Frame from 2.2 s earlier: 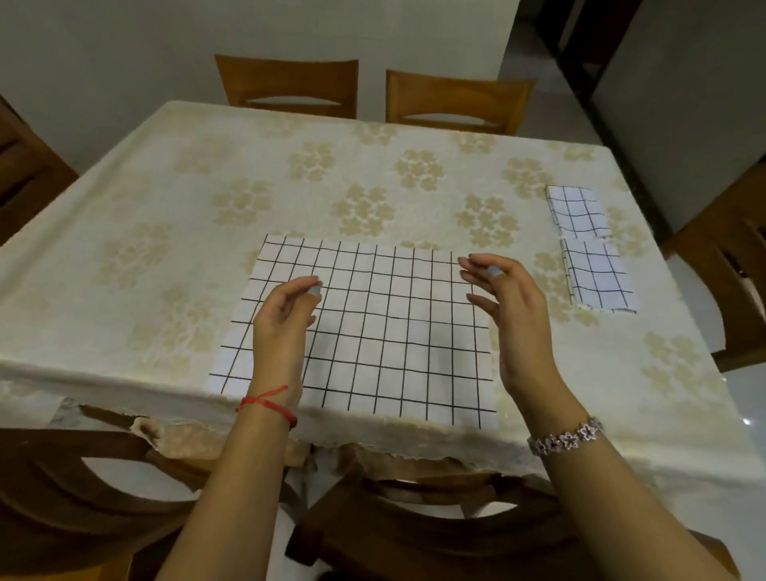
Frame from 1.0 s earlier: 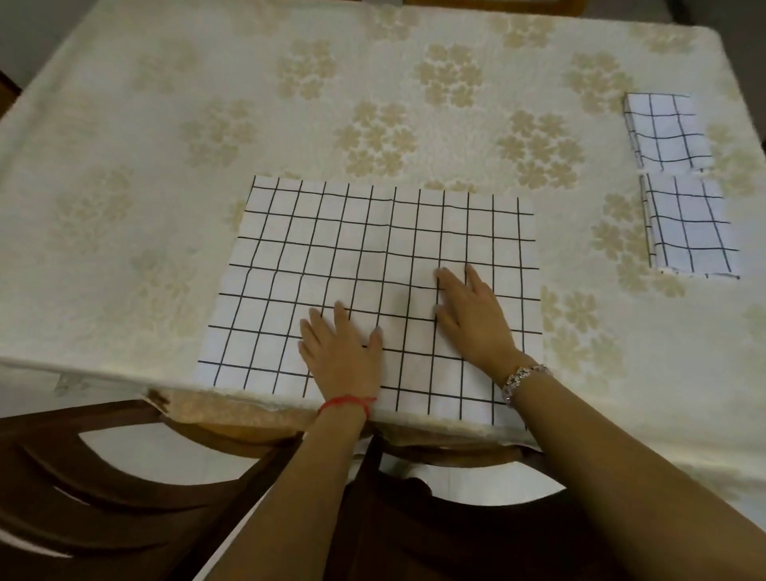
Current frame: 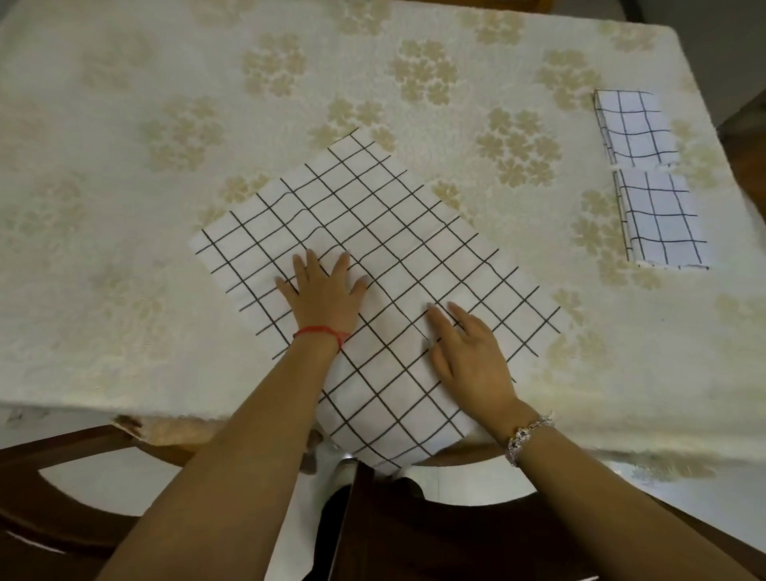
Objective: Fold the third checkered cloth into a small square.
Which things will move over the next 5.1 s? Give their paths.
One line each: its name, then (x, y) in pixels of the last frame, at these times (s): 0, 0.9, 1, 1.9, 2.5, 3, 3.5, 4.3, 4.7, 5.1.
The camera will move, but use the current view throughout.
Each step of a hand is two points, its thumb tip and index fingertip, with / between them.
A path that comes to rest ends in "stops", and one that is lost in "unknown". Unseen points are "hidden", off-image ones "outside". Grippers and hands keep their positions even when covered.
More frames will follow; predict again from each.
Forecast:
white checkered cloth: (373, 287) (354, 282) (353, 281) (356, 290) (346, 261) (344, 250) (348, 244) (339, 141) (355, 238) (359, 261)
left hand: (363, 276)/(343, 251) (318, 242)/(296, 224) (272, 251)/(251, 242) (242, 274)/(239, 286) (215, 238)/(209, 241) (194, 211)/(193, 222) (210, 189)/(212, 197) (183, 177)/(182, 147) (238, 265)/(235, 259) (240, 305)/(237, 289)
right hand: (431, 337)/(433, 305) (398, 323)/(396, 293) (421, 296)/(422, 265) (453, 263)/(464, 276) (475, 247)/(479, 254) (484, 232)/(497, 246) (489, 200)/(489, 214) (494, 201)/(484, 161) (478, 267)/(475, 257) (480, 297)/(492, 283)

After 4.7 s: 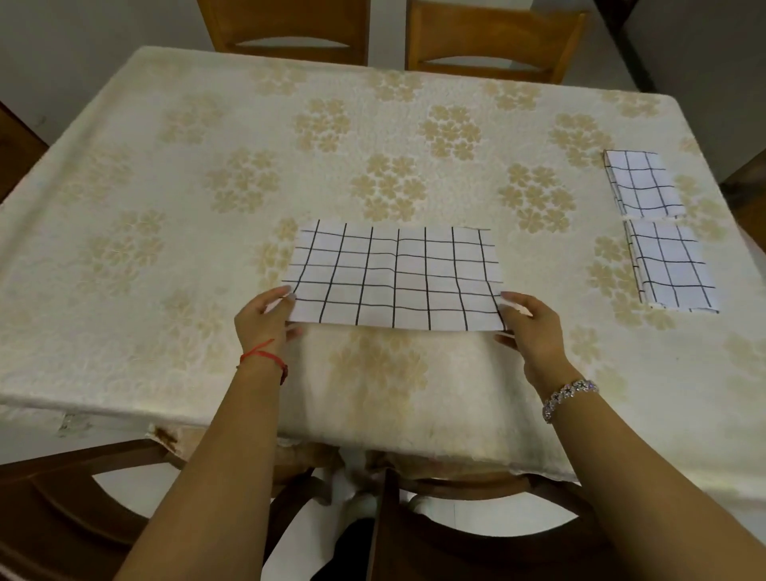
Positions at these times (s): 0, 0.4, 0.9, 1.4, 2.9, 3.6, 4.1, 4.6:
white checkered cloth: (395, 274) (396, 294) (397, 296) (395, 295) (394, 293) (384, 304) (336, 329) (315, 334)
left hand: (293, 295)/(291, 289) (290, 330)/(287, 315) (391, 327)/(386, 300) (376, 333)/(367, 302) (437, 376)/(456, 356) (401, 365)/(411, 362) (298, 391)/(310, 377) (262, 400)/(268, 406)
right hand: (502, 303)/(499, 294) (503, 331)/(513, 318) (423, 331)/(425, 313) (429, 339)/(437, 305) (545, 340)/(549, 312) (499, 371)/(492, 315) (445, 378)/(426, 340) (415, 353)/(405, 348)

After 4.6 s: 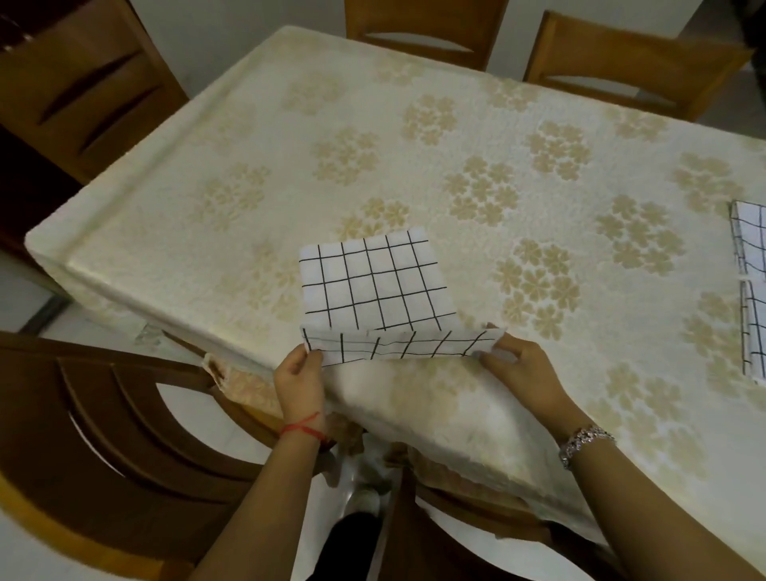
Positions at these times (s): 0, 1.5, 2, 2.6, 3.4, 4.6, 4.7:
white checkered cloth: (383, 305) (417, 304) stops
left hand: (319, 353)/(325, 359) (346, 312)/(352, 316) (343, 299)/(346, 302) (408, 323)/(403, 307) (393, 312)/(379, 302) (342, 297)/(324, 302) (353, 305)/(337, 314)
right hand: (475, 352)/(466, 344) (489, 292)/(485, 305) (486, 288)/(487, 292) (413, 311)/(415, 286) (471, 306)/(483, 275) (454, 330)/(455, 319) (435, 342)/(432, 328)

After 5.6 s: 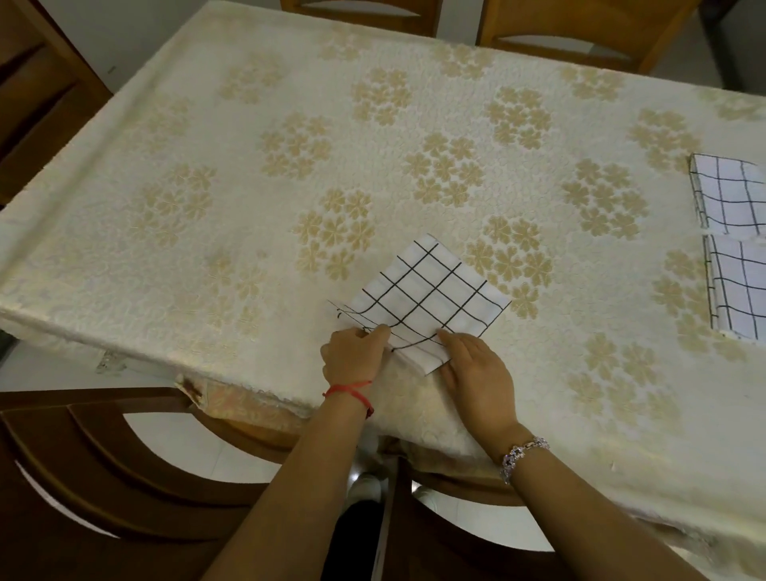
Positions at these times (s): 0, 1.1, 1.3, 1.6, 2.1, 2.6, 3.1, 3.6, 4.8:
white checkered cloth: (424, 304) (491, 333) (487, 335) (488, 335) (486, 334) (491, 332) (489, 335) (493, 335) (487, 335)
left hand: (385, 323)/(381, 350) (438, 325)/(432, 335) (436, 321)/(432, 328) (433, 320)/(429, 333) (436, 313)/(425, 299) (490, 335)/(487, 304) (478, 339)/(472, 299) (482, 316)/(476, 290) (414, 309)/(398, 310)
right hand: (445, 359)/(441, 335) (552, 364)/(543, 370) (548, 357)/(550, 344) (540, 354)/(541, 328) (541, 348)/(552, 324) (505, 339)/(520, 306) (510, 348)/(532, 317) (528, 332)/(542, 297) (568, 340)/(569, 332)

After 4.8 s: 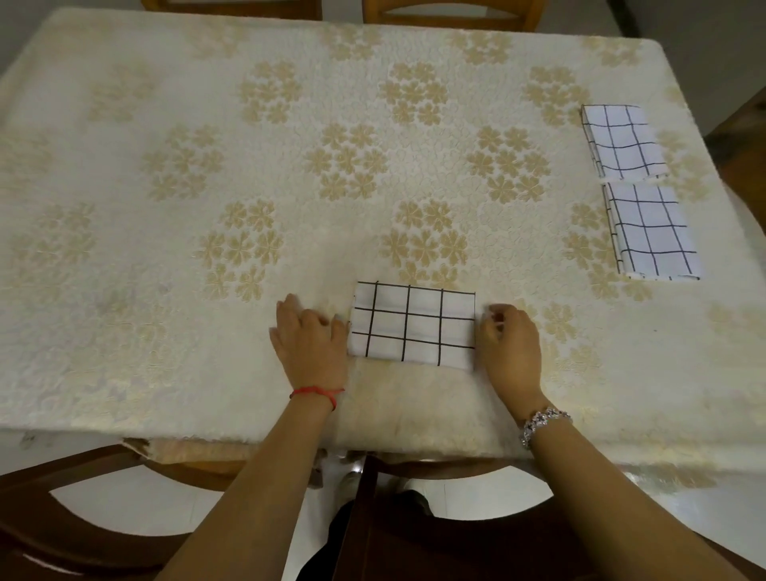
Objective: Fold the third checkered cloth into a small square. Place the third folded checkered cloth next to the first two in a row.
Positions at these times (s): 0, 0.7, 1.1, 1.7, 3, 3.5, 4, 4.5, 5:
white checkered cloth: (413, 325) (409, 327) (409, 338) (470, 357) outside outside outside outside outside
left hand: (333, 315)/(319, 318) (355, 342)/(343, 351) (359, 353)/(360, 349) (404, 359)/(412, 353) outside outside outside outside outside
right hand: (487, 315)/(489, 305) (466, 349)/(467, 366) (462, 366)/(457, 365) (533, 401)/(526, 407) outside outside outside outside outside

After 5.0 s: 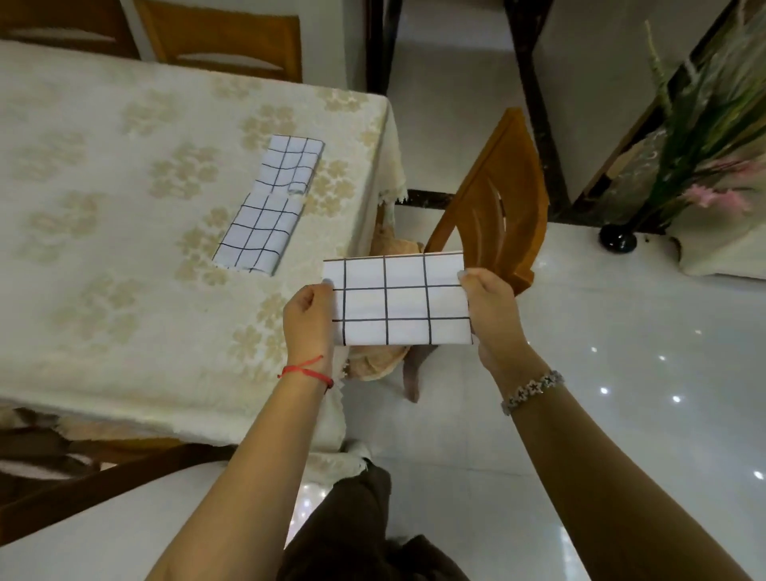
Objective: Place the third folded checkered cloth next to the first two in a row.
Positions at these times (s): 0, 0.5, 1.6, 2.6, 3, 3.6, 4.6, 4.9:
white checkered cloth: (396, 300) (302, 247) (224, 320) (215, 332) (214, 330) (219, 328) (211, 342) (211, 342)
left hand: (327, 282)/(331, 303) (229, 244)/(242, 258) (182, 362)/(180, 362) (181, 362)/(151, 367) (182, 358)/(140, 370) (202, 345)/(174, 353) (239, 262)/(240, 254) (251, 255)/(238, 245)
right hand: (466, 267)/(458, 274) (344, 206)/(337, 208) (247, 258)/(227, 263) (228, 280)/(210, 277) (227, 274)/(211, 272) (240, 287)/(213, 267) (294, 213)/(287, 201) (284, 212)/(274, 200)

